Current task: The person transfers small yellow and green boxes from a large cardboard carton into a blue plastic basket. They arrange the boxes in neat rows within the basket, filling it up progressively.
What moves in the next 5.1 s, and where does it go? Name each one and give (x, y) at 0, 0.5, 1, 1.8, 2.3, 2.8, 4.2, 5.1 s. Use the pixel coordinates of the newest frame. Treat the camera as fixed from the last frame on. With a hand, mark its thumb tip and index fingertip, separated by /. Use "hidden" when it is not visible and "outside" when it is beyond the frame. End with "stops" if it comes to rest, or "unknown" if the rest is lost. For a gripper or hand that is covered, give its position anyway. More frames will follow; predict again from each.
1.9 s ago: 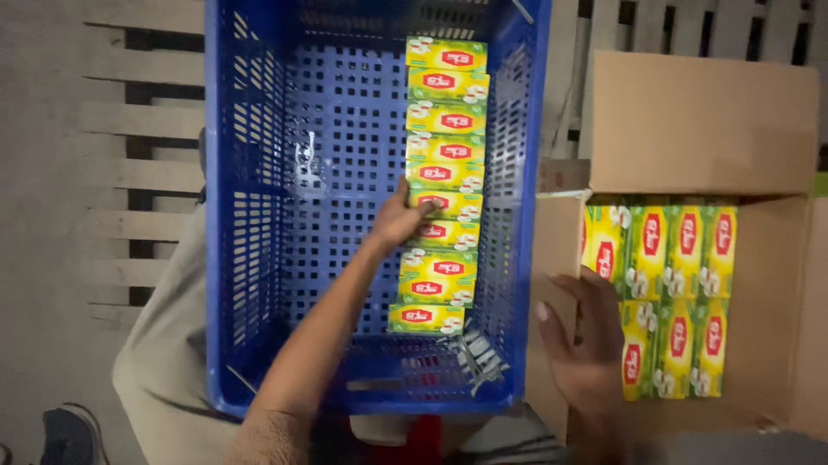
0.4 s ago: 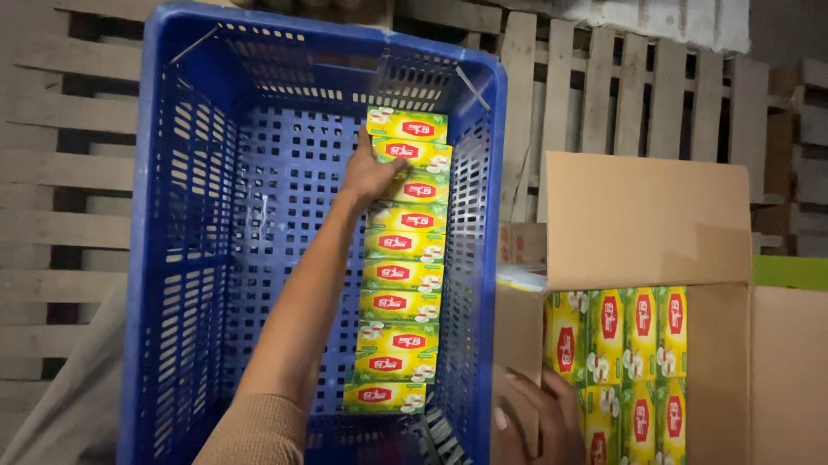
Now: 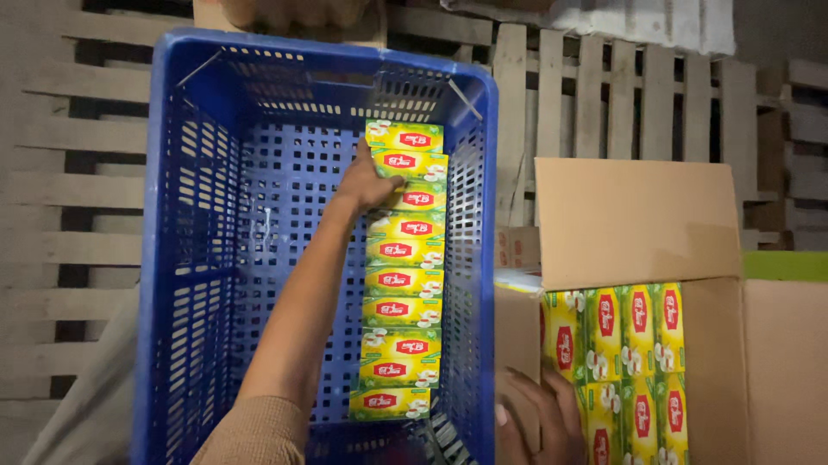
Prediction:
yellow and green tea box: (639, 420) (639, 420) (639, 420) (636, 441) (636, 435) (640, 436) (319, 258) (321, 137)
left hand: (403, 181)/(369, 139) (471, 252)/(439, 208) (563, 440)/(540, 358) outside/(539, 391) outside/(541, 398) (559, 457)/(528, 375) (308, 265)/(311, 240) (317, 147)/(326, 114)
right hand: (502, 409)/(508, 379) (510, 417)/(547, 363) (576, 414)/(574, 385) (593, 425)/(622, 415) (600, 421)/(625, 408) (654, 384)/(675, 363) (444, 337)/(442, 312) (459, 327)/(445, 309)

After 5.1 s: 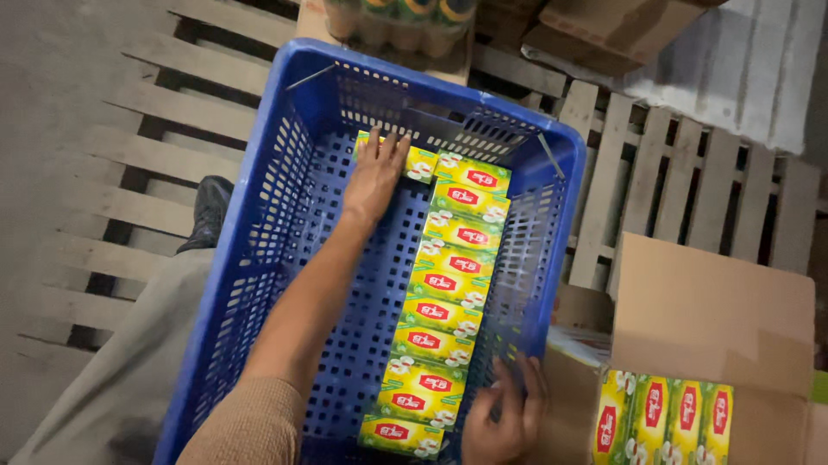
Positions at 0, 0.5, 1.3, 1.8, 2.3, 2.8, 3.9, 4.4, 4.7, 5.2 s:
yellow and green tea box: outside outside outside outside outside outside outside outside outside (388, 383)
left hand: (389, 164)/(406, 135) (375, 171)/(417, 149) (416, 253)/(437, 208) (464, 397)/(489, 370) outside outside outside/(573, 460) outside outside (383, 397)/(397, 352)
right hand: (509, 385)/(498, 363) (506, 399)/(495, 359) (504, 399)/(490, 372) outside/(467, 462) outside outside outside outside outside (402, 413)/(395, 371)

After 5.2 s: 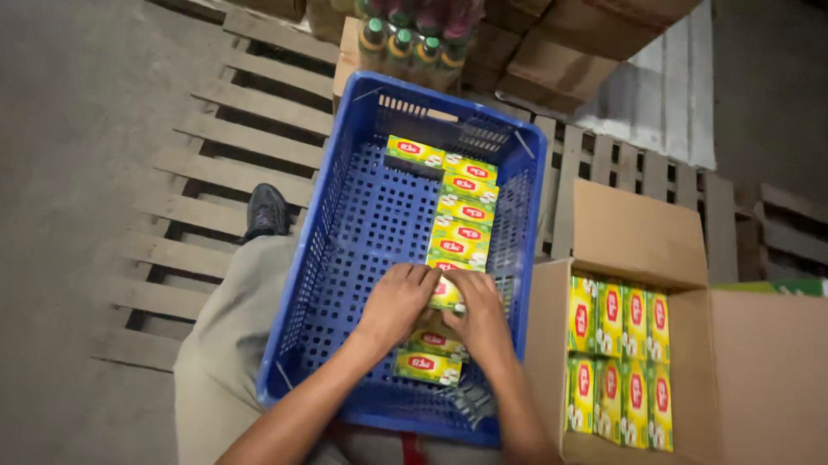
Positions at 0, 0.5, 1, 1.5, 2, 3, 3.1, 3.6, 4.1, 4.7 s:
yellow and green tea box: (435, 289) (411, 212) (421, 174) stops
left hand: (427, 313)/(438, 273) (398, 219)/(412, 197) (416, 178)/(427, 163) (415, 183)/(428, 160) (406, 189)/(434, 165) (498, 345)/(497, 350) (526, 356)/(534, 355) (579, 382)/(590, 336) (586, 385)/(599, 336) (587, 386)/(596, 339)
right hand: (445, 310)/(442, 274) (503, 276)/(503, 264) (508, 276)/(497, 267) (503, 280)/(499, 270) (504, 282)/(498, 276) (502, 337)/(496, 321) (533, 364)/(523, 348) (639, 426)/(646, 410) (602, 385)/(651, 392) (628, 392)/(674, 397)

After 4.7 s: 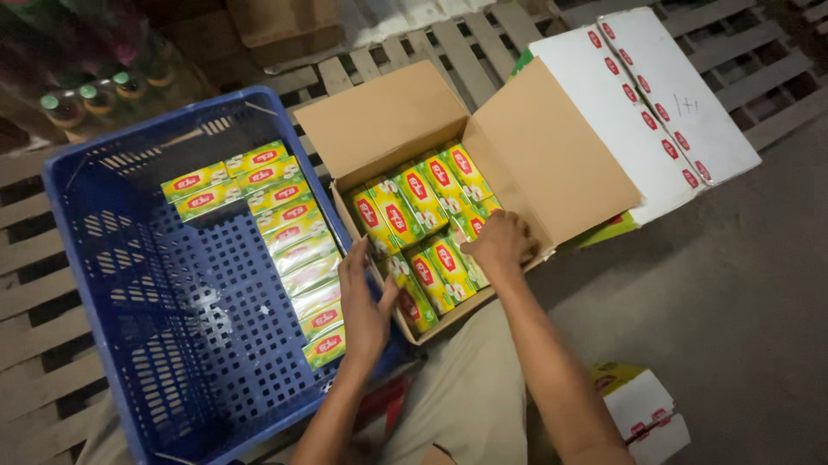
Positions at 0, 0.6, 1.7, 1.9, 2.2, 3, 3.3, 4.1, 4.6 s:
yellow and green tea box: (501, 223) (441, 195) (246, 279) (233, 278) (207, 244) (218, 221) stops
left hand: (391, 277)/(364, 238) (362, 289)/(328, 230) (245, 306)/(228, 274) (230, 297)/(216, 270) (202, 266)/(202, 233) (218, 241)/(227, 201) (218, 235)/(224, 198) (265, 257)/(239, 214) (325, 273)/(309, 240)
right hand: (464, 247)/(500, 222) (440, 216)/(449, 174) (263, 292)/(241, 258) (296, 258)/(294, 239) (308, 252)/(305, 247) (307, 244)/(300, 241) (305, 243)/(301, 240) (307, 255)/(301, 241) (372, 280)/(356, 263)

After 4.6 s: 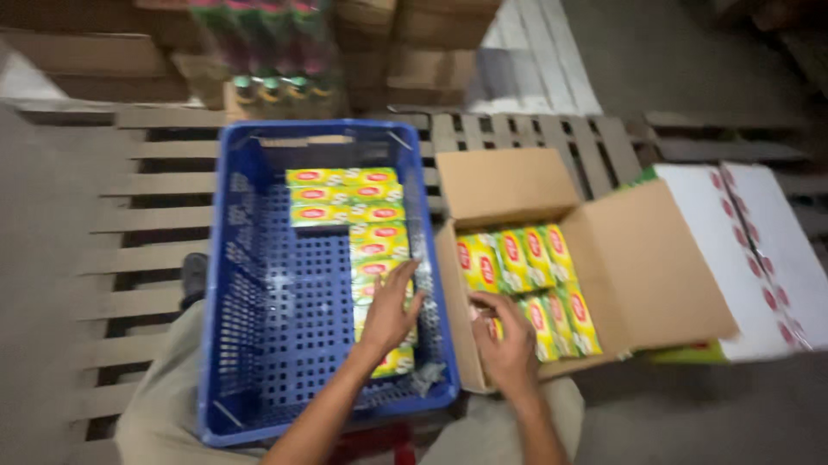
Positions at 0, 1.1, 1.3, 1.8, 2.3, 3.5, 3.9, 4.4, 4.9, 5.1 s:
yellow and green tea box: (580, 320) (575, 308) (573, 308) (582, 305) (591, 300) (369, 308) (332, 286) (326, 244) (329, 239) (329, 238)
left hand: (421, 296)/(419, 263) (486, 305)/(478, 265) (485, 304)/(479, 265) (486, 306)/(476, 267) (487, 306)/(476, 269) (361, 332)/(369, 295) (315, 297)/(324, 274) (319, 251)/(326, 232) (317, 250)/(328, 221) (314, 253)/(329, 220)
right hand: (481, 319)/(473, 298) (564, 322)/(596, 317) (566, 328)/(596, 320) (571, 326)/(606, 323) (575, 319)/(633, 315) (377, 332)/(379, 295) (399, 322)/(402, 309) (406, 317)/(404, 309) stops

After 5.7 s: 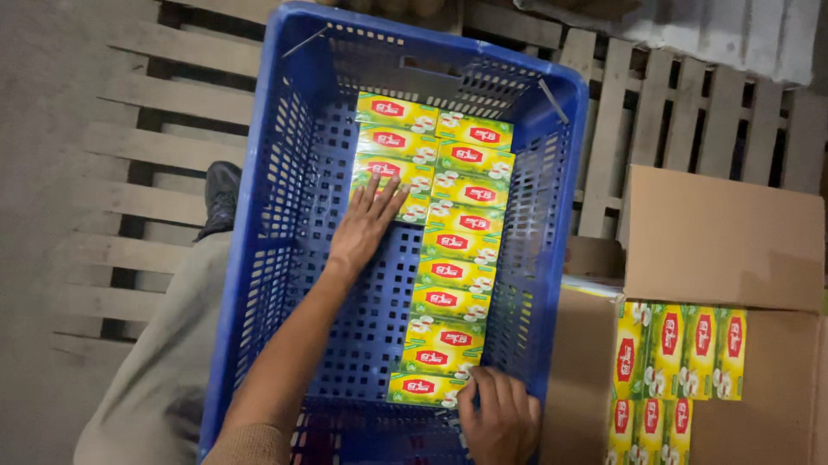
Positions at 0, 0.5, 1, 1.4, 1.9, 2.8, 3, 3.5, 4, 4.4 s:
yellow and green tea box: (697, 351) (697, 351) (697, 351) (697, 351) (697, 351) (688, 338) (688, 338) (690, 381) (679, 405) outside
left hand: (372, 218)/(406, 188) (354, 210)/(392, 171) (393, 248)/(401, 180) (426, 392)/(433, 385) outside outside outside outside outside outside
right hand: (474, 380)/(472, 369) (471, 380)/(470, 368) (467, 389)/(466, 378) outside outside/(697, 448) (655, 374)/(702, 371) (656, 376)/(706, 368) (649, 432)/(710, 424) (650, 446)/(703, 421) outside

